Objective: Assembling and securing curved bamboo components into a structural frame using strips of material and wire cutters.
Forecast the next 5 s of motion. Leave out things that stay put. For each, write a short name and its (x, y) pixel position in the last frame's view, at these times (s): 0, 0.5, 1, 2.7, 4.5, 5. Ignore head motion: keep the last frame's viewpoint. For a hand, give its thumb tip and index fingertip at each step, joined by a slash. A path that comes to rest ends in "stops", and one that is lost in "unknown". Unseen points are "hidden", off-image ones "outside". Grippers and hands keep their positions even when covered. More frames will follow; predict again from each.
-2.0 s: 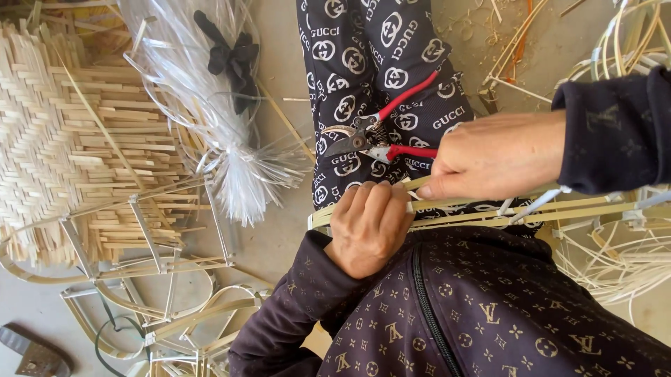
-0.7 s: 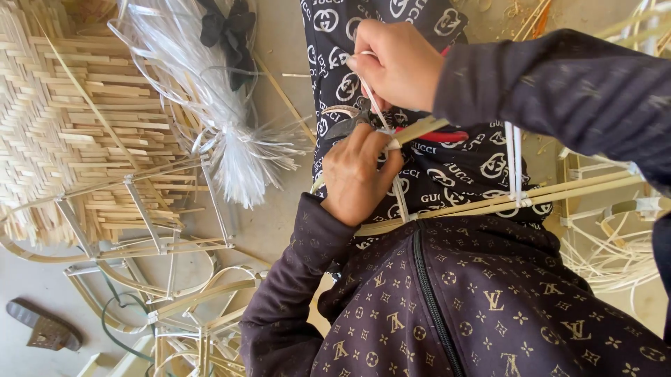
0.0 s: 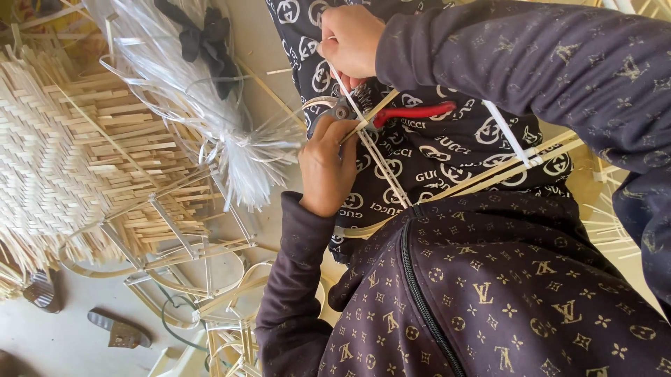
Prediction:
curved bamboo frame with white rungs: (472, 131) (506, 135) (508, 156) (440, 42) (546, 196) hidden
white binding strip: (346, 92) (349, 116) (355, 143) (297, 26) (376, 74) hidden
left hand: (353, 134)/(354, 124) (370, 170)/(373, 158) (381, 196)/(381, 177) (302, 110)/(305, 100) (350, 200)/(355, 191) unknown
right hand: (322, 45)/(333, 54) (311, 66)/(328, 74) (309, 104)/(329, 103) outside (395, 209)/(415, 212) unknown

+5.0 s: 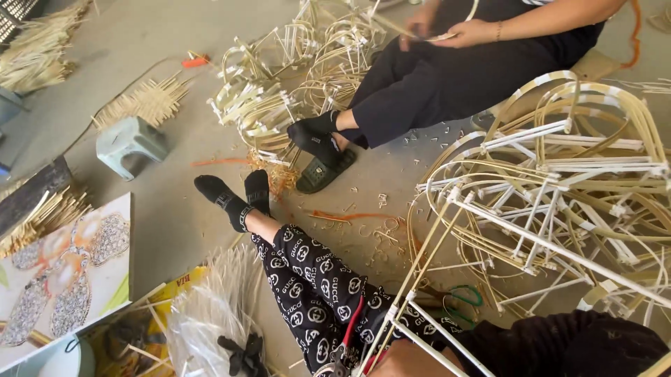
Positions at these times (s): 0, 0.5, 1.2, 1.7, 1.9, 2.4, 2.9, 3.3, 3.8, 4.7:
curved bamboo frame with white rungs: hidden hidden (465, 375) (474, 373) (481, 370) outside outside outside outside (474, 363)
white binding strip: hidden hidden outside (425, 360) (415, 364) (401, 376) outside outside outside (373, 376)

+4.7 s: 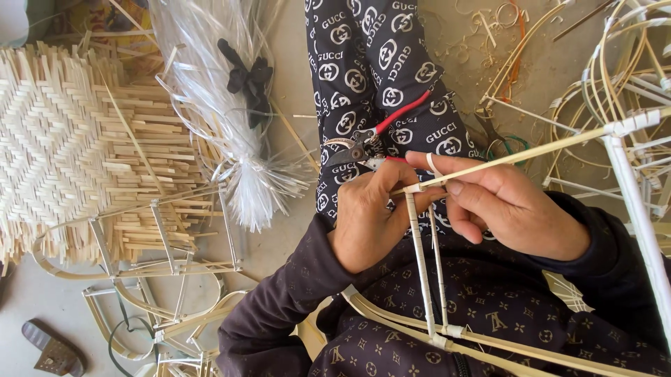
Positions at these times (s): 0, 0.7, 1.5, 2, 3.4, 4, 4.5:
curved bamboo frame with white rungs: (619, 225) (625, 235) (611, 245) (586, 224) (524, 143) (464, 78) (439, 61)
white binding strip: (431, 164) (466, 166) (432, 173) (439, 177) (381, 164) (394, 164) (495, 176)
left hand: (438, 194)/(412, 182) (442, 196)/(416, 194) (429, 212)/(429, 207) (405, 205)/(424, 190) (377, 175)/(379, 157) (351, 154)/(353, 138) (342, 144)/(348, 132)
right hand: (450, 191)/(413, 159) (467, 167)/(447, 151) (424, 161)/(460, 163) (472, 164)/(467, 171) (394, 163)/(384, 156) (445, 182)/(427, 174) (561, 164)/(544, 161)

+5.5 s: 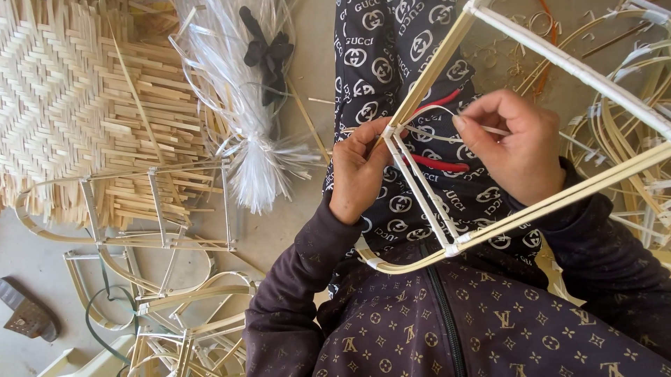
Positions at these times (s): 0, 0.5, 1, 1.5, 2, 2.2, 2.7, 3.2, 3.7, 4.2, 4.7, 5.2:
curved bamboo frame with white rungs: (545, 89) (570, 125) (589, 150) (545, 106) (456, 57) (473, 60) (401, 56) (401, 69) (552, 112) (577, 180) (598, 237) (576, 211)
white binding strip: (440, 110) (435, 129) (427, 141) (365, 155) (406, 121) (417, 121) (425, 142) (432, 158) (362, 163) (348, 163) (304, 118) (354, 136)
left hand: (392, 141)/(397, 122) (404, 153)/(414, 135) (418, 161)/(427, 153) (410, 152)/(418, 146) (389, 145)/(397, 135) (398, 144)/(405, 133) (399, 152)/(406, 138) (394, 157)/(406, 156) (409, 167)/(417, 156) (415, 190)/(419, 194) (449, 218)/(458, 209) (423, 203)/(428, 201)
right hand: (463, 114)/(473, 112) (454, 127)/(450, 117) (430, 158)/(418, 142) (373, 114)/(349, 85) (430, 134)/(421, 121) (434, 109)/(442, 106) (439, 160)/(448, 150) (457, 183)/(463, 188) (457, 172)/(451, 154) (400, 182)/(401, 171) (334, 137)/(340, 125) (418, 192)/(417, 180)

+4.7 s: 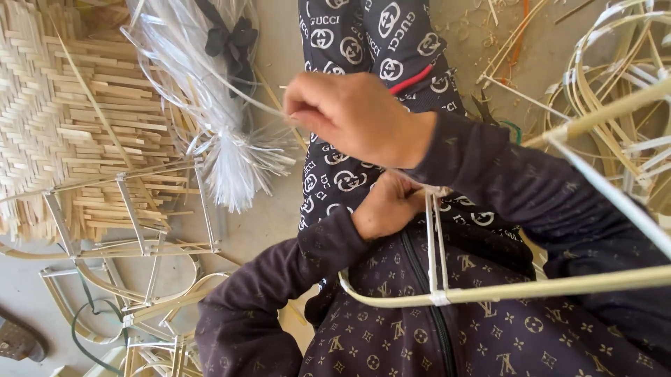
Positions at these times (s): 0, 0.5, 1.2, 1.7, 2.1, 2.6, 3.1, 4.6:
curved bamboo frame with white rungs: (587, 204) (564, 180) (549, 164) (292, 73) (147, 34) (497, 48) (570, 109) (343, 18)
white binding strip: (262, 105) (325, 120) (334, 190) (329, 164) (325, 142) (319, 112) (335, 122) hidden
green-handled scissors: (498, 121) (498, 121) (498, 121) (494, 129) (492, 134) (540, 143) (469, 185) (410, 92)
left hand: (435, 197)/(443, 187) (406, 184)/(412, 182) (399, 198)/(399, 202) (298, 143)/(305, 135) (226, 108)/(231, 100) (360, 121)/(351, 109) (386, 138)/(381, 129) outside
right hand: (299, 124)/(305, 110) (398, 175)/(397, 162) (396, 182)/(389, 176) (445, 101)/(448, 85) (496, 155)/(507, 140) (530, 129)/(526, 132) (490, 157)/(452, 214) (409, 94)/(407, 123)

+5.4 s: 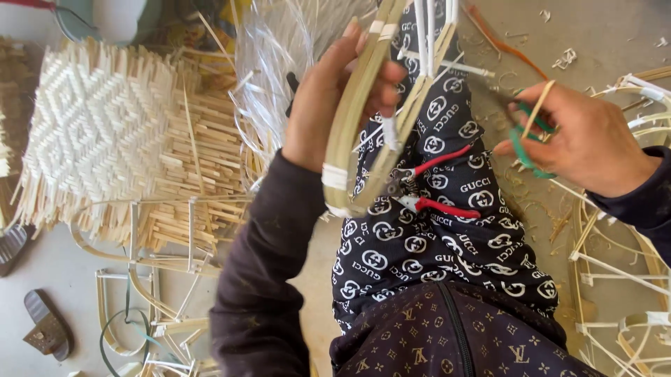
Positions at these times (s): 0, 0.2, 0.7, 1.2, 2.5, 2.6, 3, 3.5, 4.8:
curved bamboo frame with white rungs: (388, 89) (419, 72) (401, 77) (421, 85) (451, 88) (456, 88) (453, 96) (469, 94) (373, 47)
green-handled scissors: (519, 117) (506, 115) (490, 120) (535, 141) (611, 111) (616, 108) (565, 173) (579, 180) (523, 191)
left hand: (356, 39)/(381, 59) (377, 18)/(413, 22) (411, 96)/(414, 73) (423, 105)/(438, 114) (457, 112)/(457, 116) (464, 120)/(460, 115) (469, 121)/(459, 115) (473, 132)/(463, 125) (369, 42)/(392, 15)
right hand: (497, 161)/(515, 115) (461, 165)/(478, 120) (458, 146)/(478, 110) (527, 169)/(558, 118) (592, 151)/(635, 103) (596, 144)/(654, 88) (566, 173)/(554, 177) (587, 153)/(543, 224) (522, 187)/(542, 172)

